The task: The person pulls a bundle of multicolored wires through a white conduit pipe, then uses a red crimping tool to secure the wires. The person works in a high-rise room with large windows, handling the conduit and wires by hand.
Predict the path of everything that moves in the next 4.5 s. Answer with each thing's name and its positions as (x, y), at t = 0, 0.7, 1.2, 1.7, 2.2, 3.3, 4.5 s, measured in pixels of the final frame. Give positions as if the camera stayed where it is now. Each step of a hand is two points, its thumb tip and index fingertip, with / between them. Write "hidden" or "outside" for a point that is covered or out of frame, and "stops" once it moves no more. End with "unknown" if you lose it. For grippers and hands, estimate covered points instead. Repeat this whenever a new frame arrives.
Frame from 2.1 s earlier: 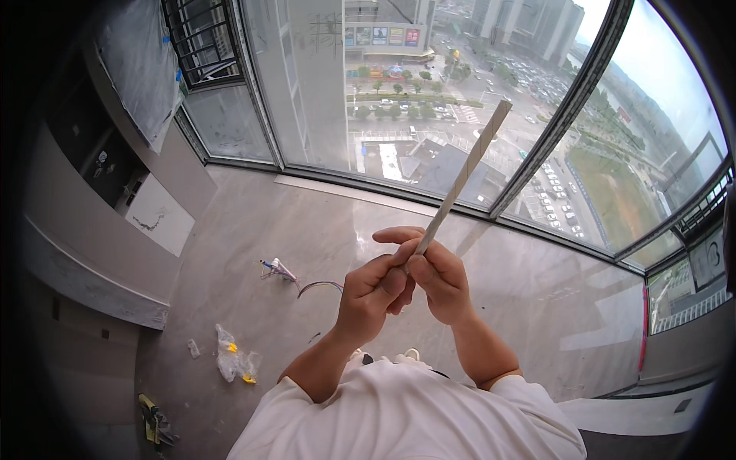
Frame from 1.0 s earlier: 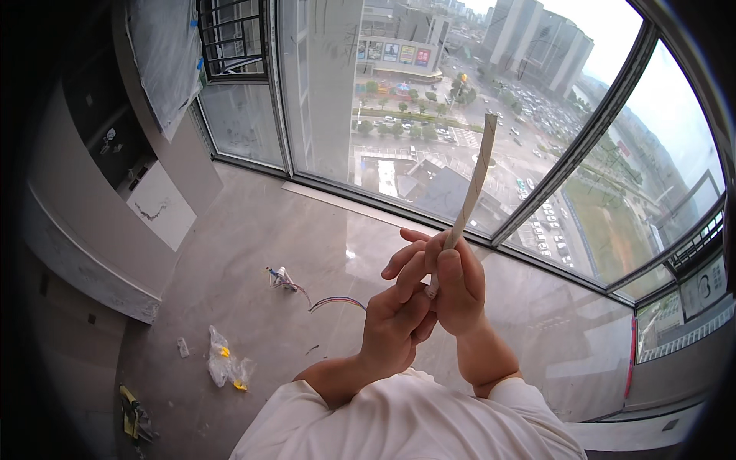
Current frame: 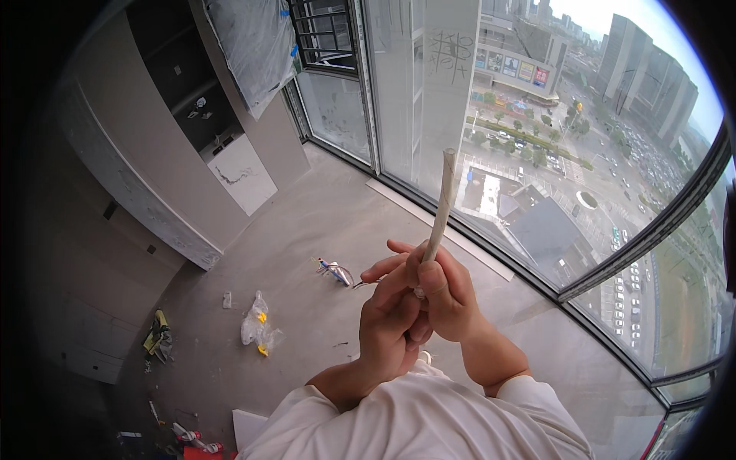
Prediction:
white flexible conduit sleeve: (442, 219) (379, 190) (338, 196) (419, 205) (374, 175) (345, 202) (348, 228)
bundle of multicolored wires: (359, 283) (313, 270) (283, 252) (317, 252) (322, 229) (280, 249) (288, 250)
left hand: (408, 286)/(429, 273) (364, 270)/(379, 247) (324, 250)/(341, 224) (359, 273)/(360, 275) (360, 247)/(372, 224) (334, 254)/(344, 252) (341, 258)/(353, 246)
right hand: (427, 260)/(397, 266) (365, 202)/(351, 226) (318, 218)/(311, 233) (444, 170)/(415, 185) (365, 181)/(350, 202) (319, 217)/(316, 234) (333, 229)/(326, 237)

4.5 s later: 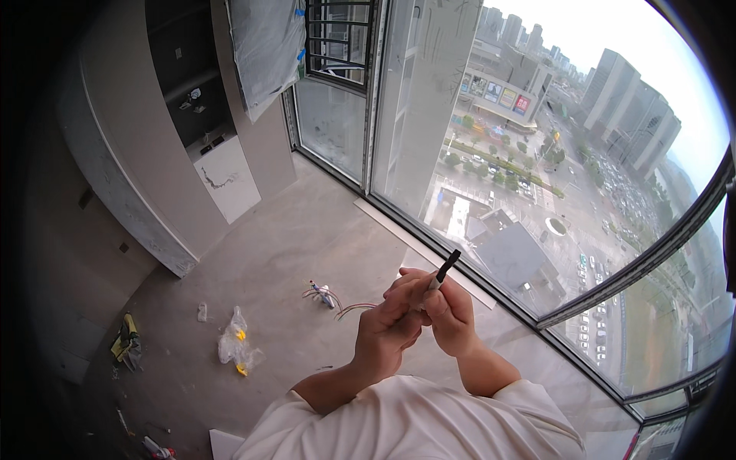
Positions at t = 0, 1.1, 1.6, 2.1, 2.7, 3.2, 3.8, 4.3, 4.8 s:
white flexible conduit sleeve: (432, 287) (510, 328) (418, 313) (327, 322) (307, 306) (295, 332) (327, 338) (352, 309) (357, 309)
bundle of multicolored wires: (357, 306) (617, 305) (560, 312) (430, 291) (340, 298) (319, 353) (303, 386) (339, 364) (361, 355)
left hand: (417, 315)/(429, 303) (434, 327)/(424, 325) (365, 298)/(359, 298) (288, 309)/(283, 310) (306, 301)/(300, 301) (307, 372)/(311, 377) (296, 421)/(297, 425) (346, 411)/(352, 416) (392, 405)/(399, 411)
right hand: (430, 293)/(409, 296) (675, 294)/(669, 299) unknown

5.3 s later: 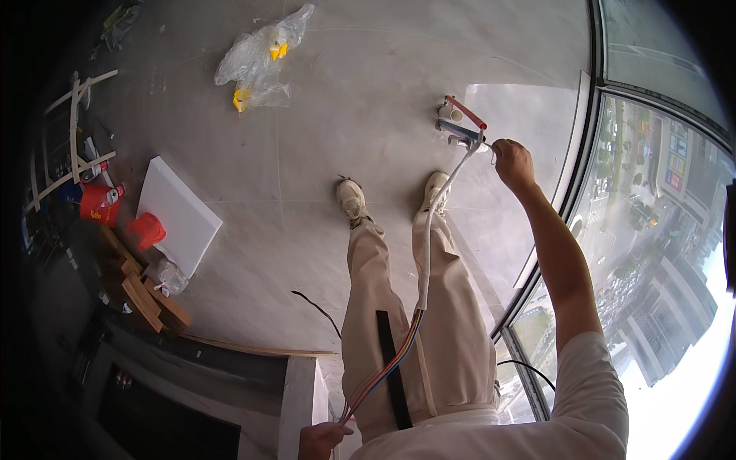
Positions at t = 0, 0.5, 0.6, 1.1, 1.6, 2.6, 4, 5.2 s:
white flexible conduit sleeve: (430, 219) (437, 214) (418, 210) (371, 155) (376, 154) (422, 218) stops
bundle of multicolored wires: (389, 368) (418, 392) (390, 393) (263, 316) (203, 234) (368, 385) (336, 376) (351, 370)
left hand: (342, 428)/(348, 433) outside outside (181, 401)/(186, 418) (74, 300)/(90, 325) outside outside outside
right hand: (497, 147)/(498, 152) (471, 155)/(461, 148) (454, 151)/(443, 147) (421, 113)/(405, 119) (476, 132)/(492, 136) (470, 140)/(470, 139) (462, 159)/(451, 159) (479, 136)/(460, 144)

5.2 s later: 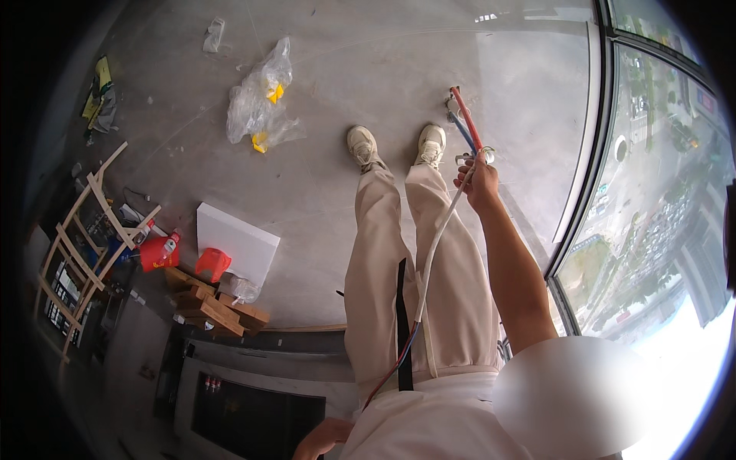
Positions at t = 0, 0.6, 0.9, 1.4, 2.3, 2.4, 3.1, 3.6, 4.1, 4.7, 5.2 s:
white flexible conduit sleeve: (439, 233) (452, 244) (452, 242) (445, 236) (417, 223) (409, 215) (417, 160) (437, 149) (436, 134) (434, 153) (429, 156)
bundle of multicolored wires: (396, 366) (394, 365) (396, 362) (386, 361) (325, 331) (315, 314) (399, 168) (368, 207) (417, 184) (369, 120) (503, 135)
left hand: (354, 426)/(357, 432) (349, 426)/(353, 428) (350, 424)/(355, 426) (340, 416)/(342, 423) (278, 370)/(282, 382) (267, 350)/(271, 361) (453, 220)/(458, 201) (390, 266)/(377, 233) (396, 189)/(379, 197) (327, 80)/(330, 77) (464, 122)/(478, 122)
right hand: (483, 150)/(466, 161) (482, 157)/(474, 174) (484, 152)/(476, 166) (479, 155)/(467, 163) (462, 170)/(455, 175) (465, 165)/(456, 167) (488, 153)/(456, 147) (465, 153)/(471, 156) (487, 142)/(475, 155) (477, 146)/(475, 163) (454, 167)/(458, 163)

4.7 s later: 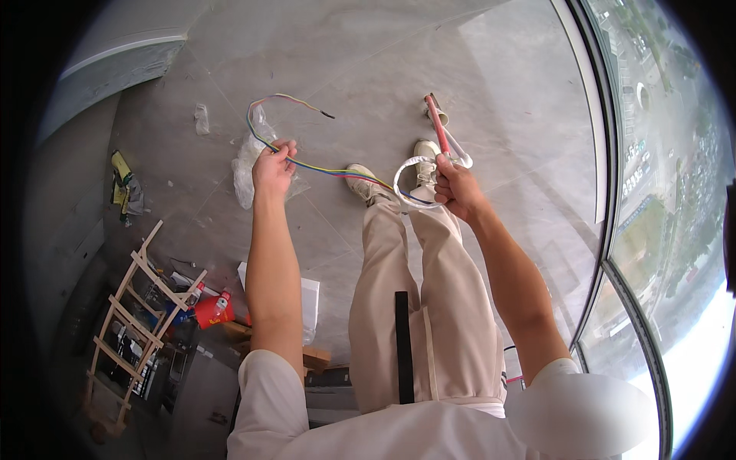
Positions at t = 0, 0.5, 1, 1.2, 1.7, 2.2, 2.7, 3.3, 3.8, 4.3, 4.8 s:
white flexible conduit sleeve: (397, 179) (396, 183) (428, 209) (428, 216) (425, 213) (416, 209) (425, 162) (395, 187) (396, 187) (421, 217) (424, 214)
bundle of multicolored wires: (324, 170) (461, 134) (474, 187) (472, 181) (442, 216) (431, 212) (433, 218) (406, 217) (404, 212) (427, 222) (426, 221)
left hand: (282, 145)/(285, 141) (403, 140)/(417, 133) (436, 184)/(454, 172) (441, 178)/(451, 171) (440, 173)/(441, 157) (410, 161)/(402, 162) (414, 167)/(409, 157) (379, 185)/(352, 181) (377, 161)/(379, 149) (428, 172)/(447, 150) (426, 169)/(450, 151)
right hand: (440, 156)/(444, 174) (425, 186)/(430, 180) (442, 184)/(438, 173) (451, 186)/(444, 185) (440, 190)/(448, 186) (460, 182)/(440, 192) (461, 181)/(457, 198) (463, 176)/(444, 180) (464, 172)/(444, 180) (440, 182)/(443, 182) (465, 181)/(477, 167)

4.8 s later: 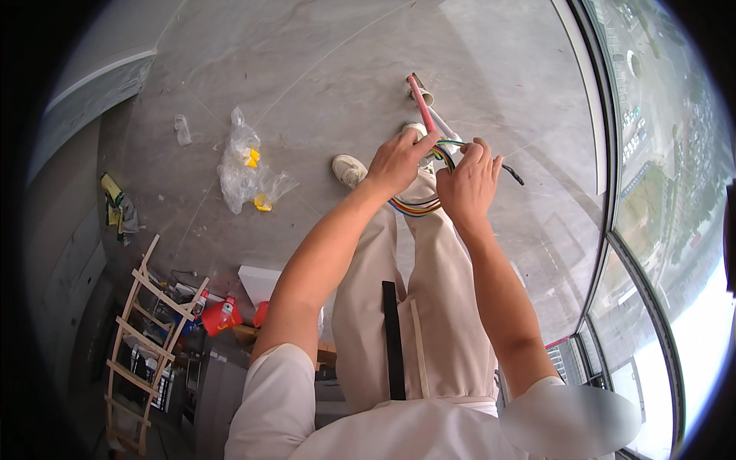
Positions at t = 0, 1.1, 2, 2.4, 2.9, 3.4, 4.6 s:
white flexible conduit sleeve: (414, 204) (435, 207) (426, 192) (434, 203) (444, 192) (446, 191) (430, 139)
bundle of multicolored wires: (416, 210) (433, 214) (434, 199) (444, 208) (452, 198) (456, 195) (454, 135)
left hand: (413, 154)/(437, 134) (409, 163)/(408, 153) (425, 143)/(419, 158) (419, 149)/(411, 155) (426, 142)/(418, 151) (422, 142)/(416, 146) (343, 317)/(343, 318)
right hand: (455, 165)/(467, 148) (445, 166)/(440, 159) (473, 166)/(475, 169) (466, 160)/(449, 163) (459, 178)/(465, 137) (477, 139)/(465, 143) (504, 233)/(510, 224)

